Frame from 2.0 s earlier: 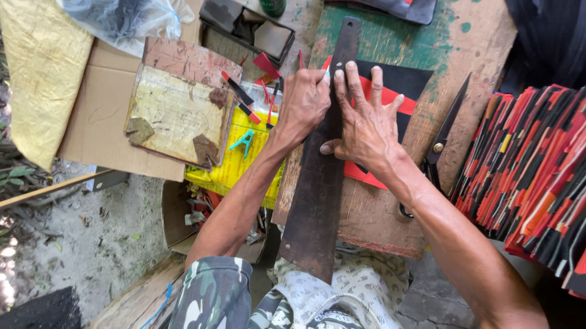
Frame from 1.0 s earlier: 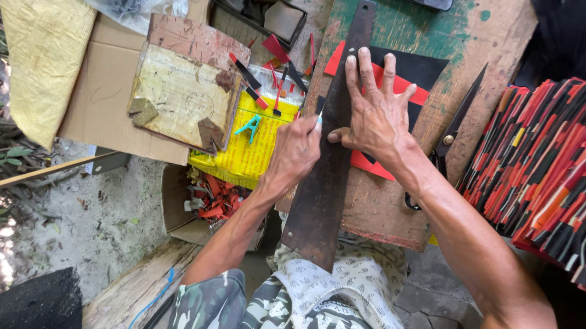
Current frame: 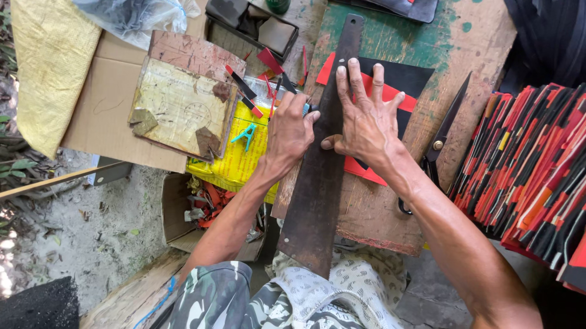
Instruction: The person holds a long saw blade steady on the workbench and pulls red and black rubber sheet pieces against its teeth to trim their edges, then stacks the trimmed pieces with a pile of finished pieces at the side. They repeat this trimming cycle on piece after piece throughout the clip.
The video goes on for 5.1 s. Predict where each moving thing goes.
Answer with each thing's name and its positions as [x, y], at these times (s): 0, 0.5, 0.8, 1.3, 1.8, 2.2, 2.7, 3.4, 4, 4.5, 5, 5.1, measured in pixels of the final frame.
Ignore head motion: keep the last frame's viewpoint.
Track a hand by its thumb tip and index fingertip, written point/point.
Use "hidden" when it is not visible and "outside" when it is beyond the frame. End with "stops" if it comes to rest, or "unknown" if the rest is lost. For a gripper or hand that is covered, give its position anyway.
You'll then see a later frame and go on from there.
long dark saw blade: [321, 165] [321, 166] [321, 166] [321, 166] [322, 163] [322, 163] [320, 166] [319, 177] stops
small blue-handled knife: [306, 108] [306, 90] [319, 79] [328, 72] [329, 72] [326, 80] [305, 92] [308, 70] [329, 71] [328, 76] [321, 68] [317, 65]
left hand: [313, 114]/[307, 102] [318, 87]/[310, 66] [327, 82]/[326, 72] [329, 76]/[332, 68] [328, 71]/[330, 86] [324, 82]/[323, 92] [312, 100]/[306, 91] [310, 65]/[311, 82] [331, 69]/[329, 92] [335, 75]/[327, 87] [334, 68]/[318, 64] [330, 63]/[317, 66]

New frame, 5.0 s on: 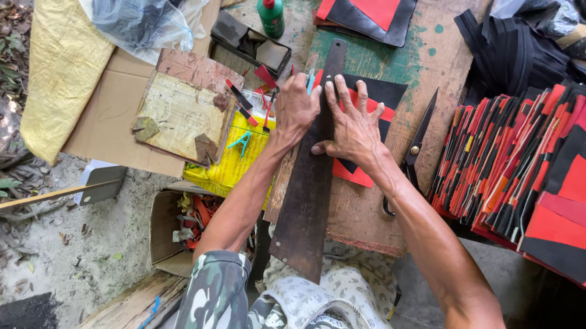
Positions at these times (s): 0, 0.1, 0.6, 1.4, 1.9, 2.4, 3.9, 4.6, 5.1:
long dark saw blade: [309, 176] [310, 175] [312, 178] [295, 177] [302, 174] [288, 182] [283, 153] [259, 147] [319, 173]
small blue-handled knife: [310, 81] [307, 80] [234, 164] [250, 234] [255, 228] [236, 226] [227, 208] [204, 221] [266, 233]
red and black patchwork sheet with triangles: [362, 129] [362, 129] [366, 128] [376, 116] [574, 213] stops
red, black and maroon striped patchwork sheet: [366, 16] [366, 16] [366, 16] [366, 16] [366, 16] [366, 16] [354, 115] [347, 128] [352, 133]
left hand: [322, 81]/[308, 78] [319, 78]/[307, 81] [246, 159]/[240, 173] [266, 231]/[266, 231] [269, 223]/[268, 229] [251, 221]/[255, 225] [246, 200]/[247, 198] [227, 211]/[230, 206] [285, 224]/[290, 229]
right hand: [314, 157]/[329, 83] [314, 158]/[329, 84] [327, 142]/[353, 92] [404, 144]/[414, 131] outside [366, 53]/[370, 34] [375, 139]/[405, 110] [374, 144]/[386, 123] [375, 148]/[390, 126]

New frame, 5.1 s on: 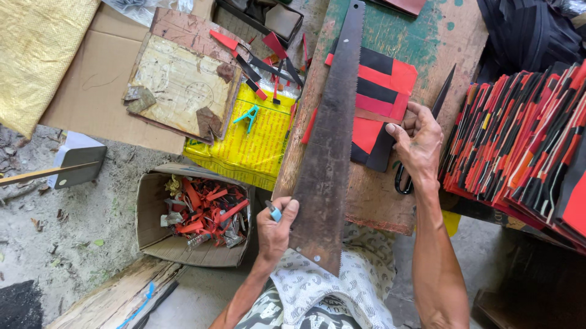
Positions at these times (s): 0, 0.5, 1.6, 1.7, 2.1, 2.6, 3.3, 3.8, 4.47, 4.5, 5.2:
long dark saw blade: [330, 151] [331, 154] [328, 140] [327, 140] [327, 140] [328, 140] [327, 139] [327, 139] [325, 142] [326, 143] [325, 147]
small blue-handled knife: [275, 213] [274, 217] [274, 213] [273, 213] [274, 213] [276, 214] [275, 213] [275, 212] [249, 206] [241, 204] outside
left hand: [295, 204]/[299, 209] [293, 206]/[295, 213] [289, 202]/[280, 228] [290, 202]/[280, 228] [290, 202]/[281, 227] [294, 205]/[292, 223] [291, 202]/[281, 227] [290, 202]/[281, 228] [263, 194]/[266, 205] [256, 190]/[260, 199] [224, 10]/[223, 10]
right hand: [389, 125]/[404, 103] [368, 113]/[383, 87] [338, 86]/[347, 56] [338, 86]/[346, 57] [338, 86]/[346, 56] [338, 87]/[345, 55] [337, 87]/[345, 57] [338, 87]/[346, 58] [322, 129]/[350, 55] [322, 129]/[350, 55] [323, 136]/[348, 56]

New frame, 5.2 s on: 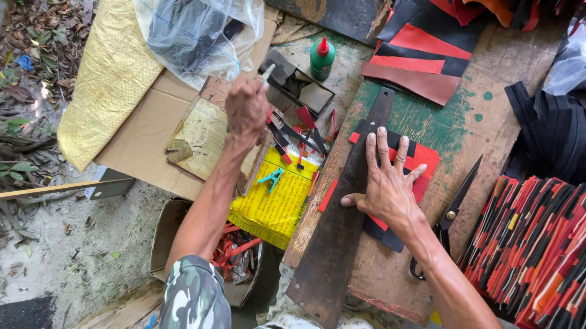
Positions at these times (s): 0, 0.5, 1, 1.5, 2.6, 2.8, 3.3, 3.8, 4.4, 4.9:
small blue-handled knife: [266, 75] [261, 72] [277, 85] [273, 83] [264, 77] [263, 74] [272, 92] [354, 138] [360, 134] [358, 139]
left hand: [265, 86]/[264, 85] [261, 84]/[261, 89] [262, 83]/[263, 93] [261, 91]/[263, 95] [265, 77]/[266, 92] [263, 78]/[269, 91] [267, 89]/[267, 101] [354, 141]/[358, 137] [363, 132]/[361, 140] [357, 141]/[355, 145]

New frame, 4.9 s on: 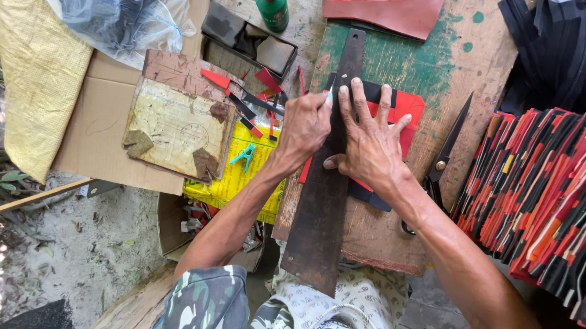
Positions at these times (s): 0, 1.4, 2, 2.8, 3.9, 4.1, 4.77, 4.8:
small blue-handled knife: [329, 98] [312, 152] [304, 180] [294, 208] [311, 155] [307, 170] [296, 205] [294, 206]
left hand: [327, 100]/[327, 104] [313, 155]/[314, 154] [304, 182]/[307, 179] [293, 212]/[295, 202] [311, 158]/[313, 155] [305, 174]/[306, 174] [294, 211]/[297, 205] [293, 211]/[297, 204]

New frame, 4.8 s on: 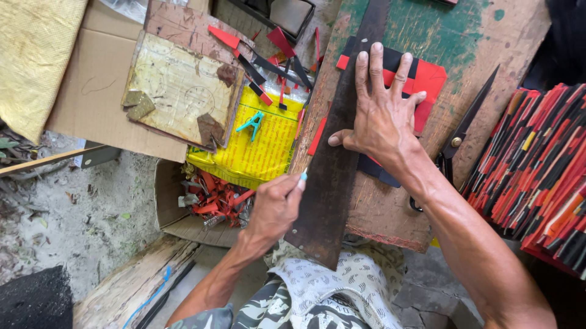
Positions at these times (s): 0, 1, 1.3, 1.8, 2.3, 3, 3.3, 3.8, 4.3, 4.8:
small blue-handled knife: [303, 177] [345, 63] [334, 95] [322, 122] [348, 54] [332, 102] [326, 122] [350, 52] [346, 64] [327, 116]
left hand: [302, 182]/[306, 175] [346, 61]/[342, 75] [333, 99]/[331, 103] [321, 126]/[322, 126] [349, 53]/[345, 74] [331, 106]/[326, 115] [325, 124]/[324, 126] [352, 49]/[348, 72] [343, 64]/[340, 75] [327, 119]/[323, 126]
right hand: [331, 149]/[364, 55] [338, 142]/[361, 54] [338, 143]/[362, 54] [337, 141]/[363, 53] [337, 141]/[361, 53] [339, 142]/[361, 53] [335, 141]/[361, 53] [344, 132]/[361, 53] stops

